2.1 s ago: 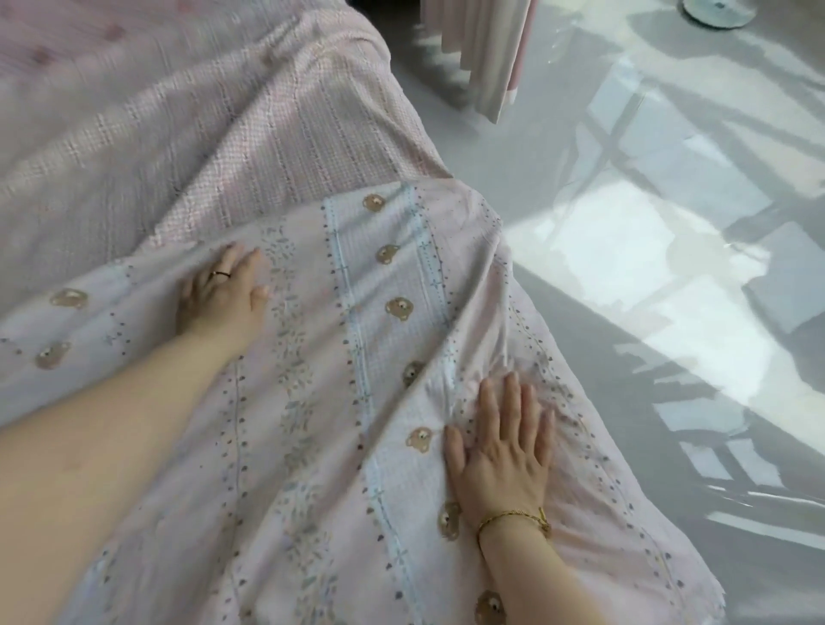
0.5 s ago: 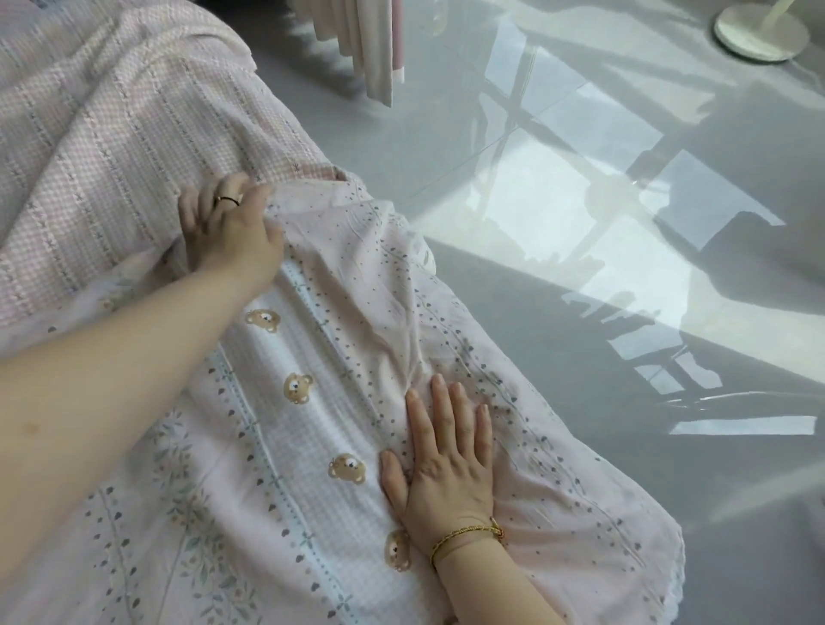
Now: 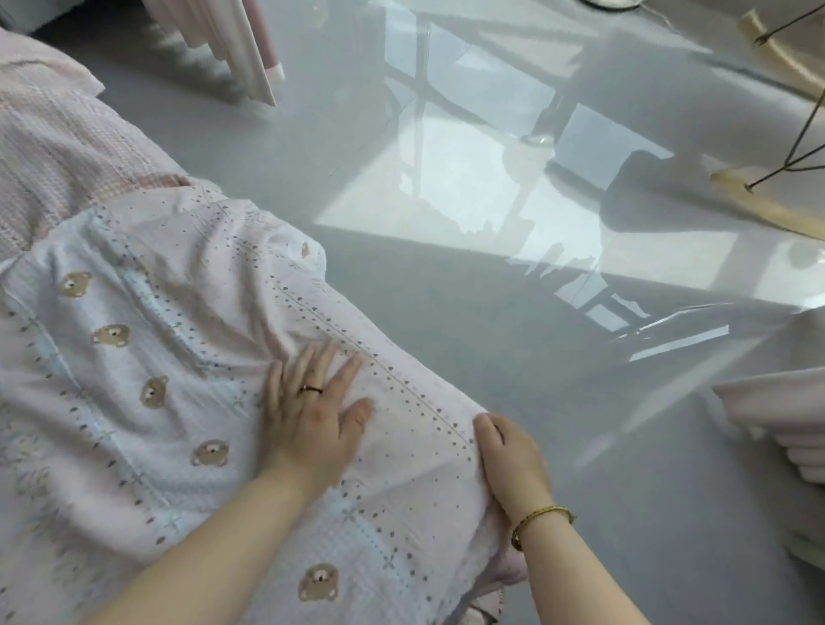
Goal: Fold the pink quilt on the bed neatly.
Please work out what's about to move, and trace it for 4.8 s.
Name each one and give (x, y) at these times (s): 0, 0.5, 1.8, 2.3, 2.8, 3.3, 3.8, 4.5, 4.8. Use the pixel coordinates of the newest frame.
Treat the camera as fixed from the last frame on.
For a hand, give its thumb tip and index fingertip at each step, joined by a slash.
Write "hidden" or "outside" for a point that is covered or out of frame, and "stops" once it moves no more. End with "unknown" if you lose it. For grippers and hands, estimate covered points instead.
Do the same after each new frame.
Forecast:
pink quilt with teddy bear print: (219, 412) (294, 378) outside outside outside outside outside outside outside
left hand: (365, 391)/(353, 365) (382, 380)/(378, 348) outside outside/(130, 599) outside/(107, 614) outside outside outside outside
right hand: (481, 412)/(474, 442) (495, 402)/(479, 419) outside (254, 503)/(239, 523) (155, 384)/(138, 389) (128, 201)/(94, 212) outside (318, 505)/(363, 456) (350, 520)/(384, 468)

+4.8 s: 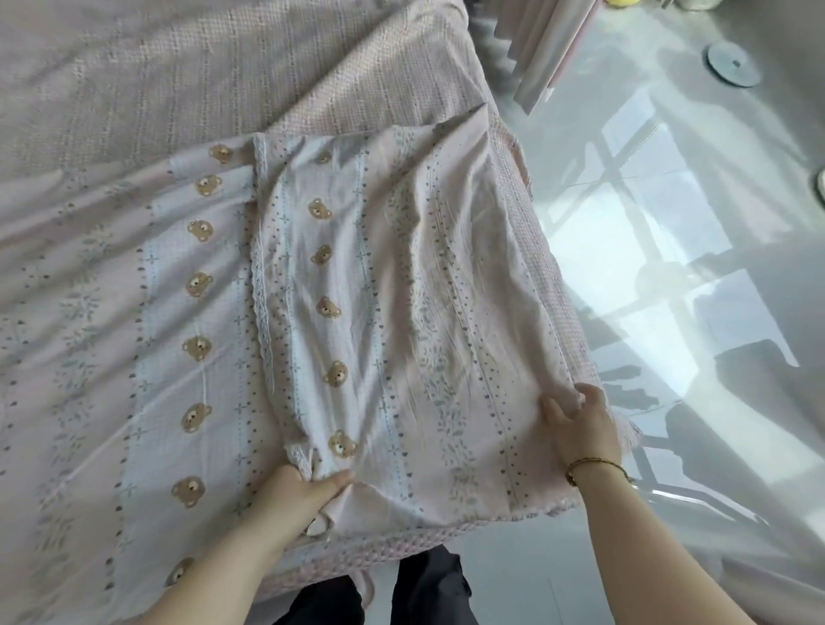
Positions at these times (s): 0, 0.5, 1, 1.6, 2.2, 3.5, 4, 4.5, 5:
pink quilt with teddy bear print: (290, 354) (288, 329) (350, 261) (332, 237) (280, 241) (145, 262) (90, 273) (156, 273) (205, 272)
left hand: (353, 469)/(314, 499) (269, 312)/(266, 325) (351, 137)/(338, 117) (312, 109)/(296, 132) (221, 125)/(222, 133) (47, 127)/(50, 150) outside (119, 178)/(103, 149) (270, 239)/(269, 227)
right hand: (543, 396)/(565, 386) (506, 314)/(529, 283) (468, 167)/(479, 173) (475, 174)/(471, 188) (440, 133)/(449, 112) (262, 201)/(287, 187) (272, 217)/(281, 187) (272, 216)/(291, 202) (344, 245)/(363, 208)

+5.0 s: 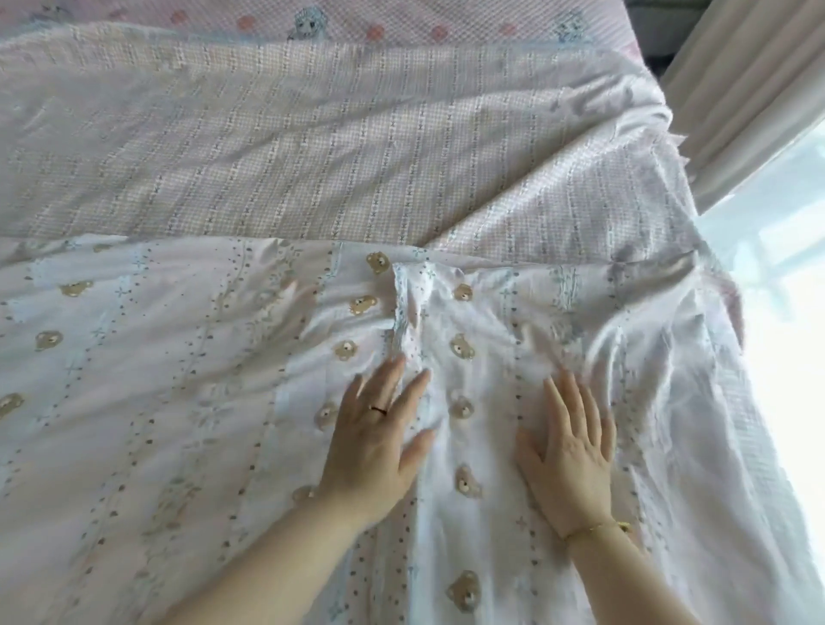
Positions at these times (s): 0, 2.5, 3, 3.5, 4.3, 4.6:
pink quilt with teddy bear print: (348, 419) (205, 451) (192, 456) (144, 459) (64, 511) (19, 547)
left hand: (437, 410)/(431, 375) (148, 237)/(172, 220) (162, 272)/(150, 225) (149, 242)/(110, 198) (54, 382)/(32, 340) (13, 511)/outside

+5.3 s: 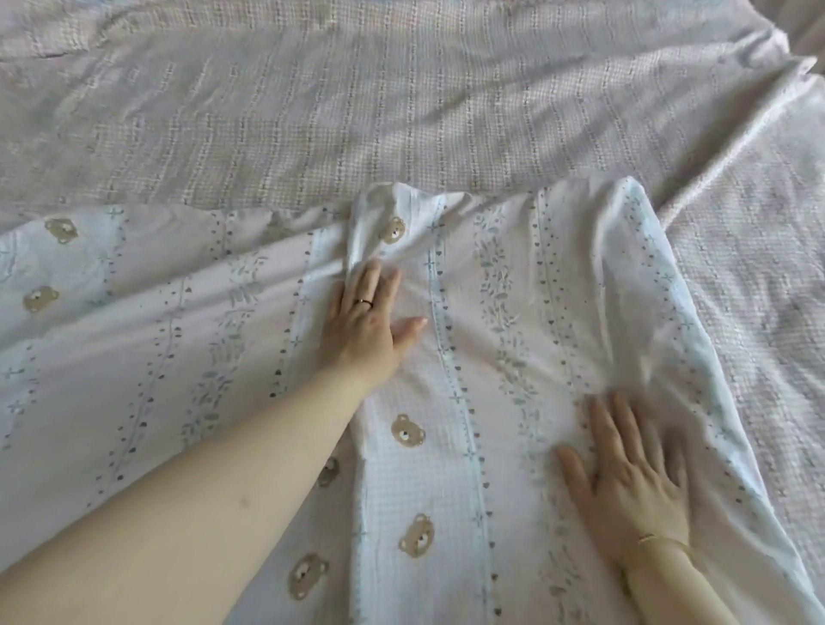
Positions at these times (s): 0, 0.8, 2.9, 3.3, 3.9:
pink quilt with teddy bear print: (400, 406) (432, 375) hidden hidden hidden
left hand: (416, 308)/(390, 255) (412, 283)/(382, 245) unknown
right hand: (562, 444)/(589, 381) (681, 281)/(716, 247) unknown

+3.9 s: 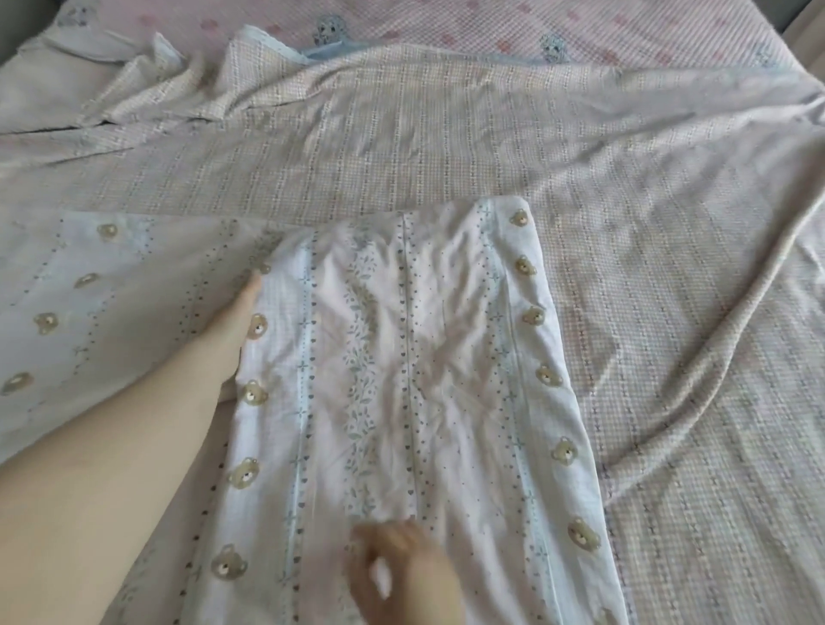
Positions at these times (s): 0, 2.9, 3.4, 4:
pink quilt with teddy bear print: hidden outside (12, 390) (22, 385)

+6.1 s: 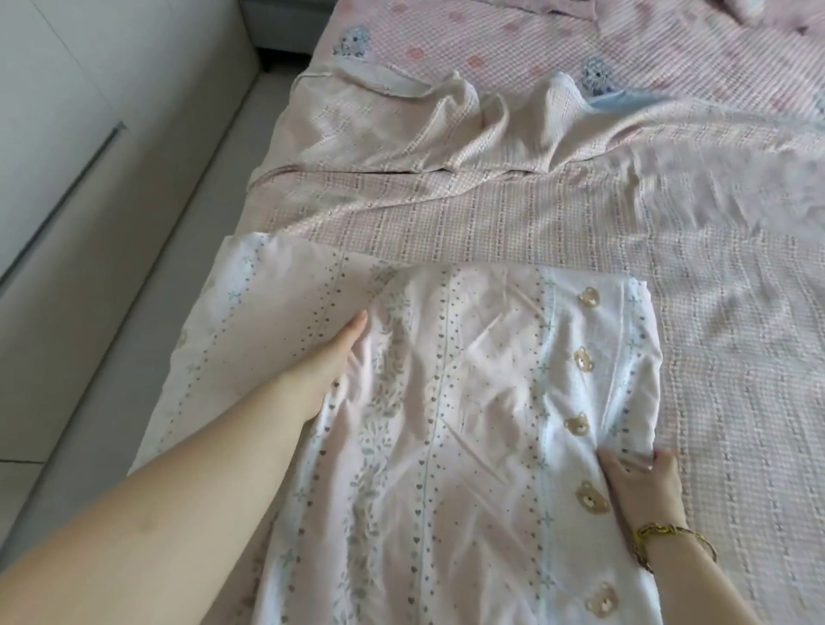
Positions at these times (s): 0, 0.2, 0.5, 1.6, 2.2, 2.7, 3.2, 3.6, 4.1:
pink quilt with teddy bear print: (419, 432) (418, 414) (415, 405) (337, 380) (326, 351) (345, 389) (115, 372) (345, 457) (503, 455)
left hand: (366, 310)/(370, 322) (371, 316)/(377, 288) (348, 295)/(333, 284) (194, 333)/(198, 304) (235, 273)/(229, 258) (67, 349)/(59, 351) outside (391, 190)/(421, 188) (403, 440)/(379, 390)
right hand: (592, 448)/(637, 443) (589, 446)/(640, 439) (529, 357)/(584, 317) (273, 347)/(299, 306) (283, 328)/(315, 309) (284, 326)/(315, 311) (82, 367)/(163, 319) (392, 379)/(369, 385) (740, 341)/(740, 339)

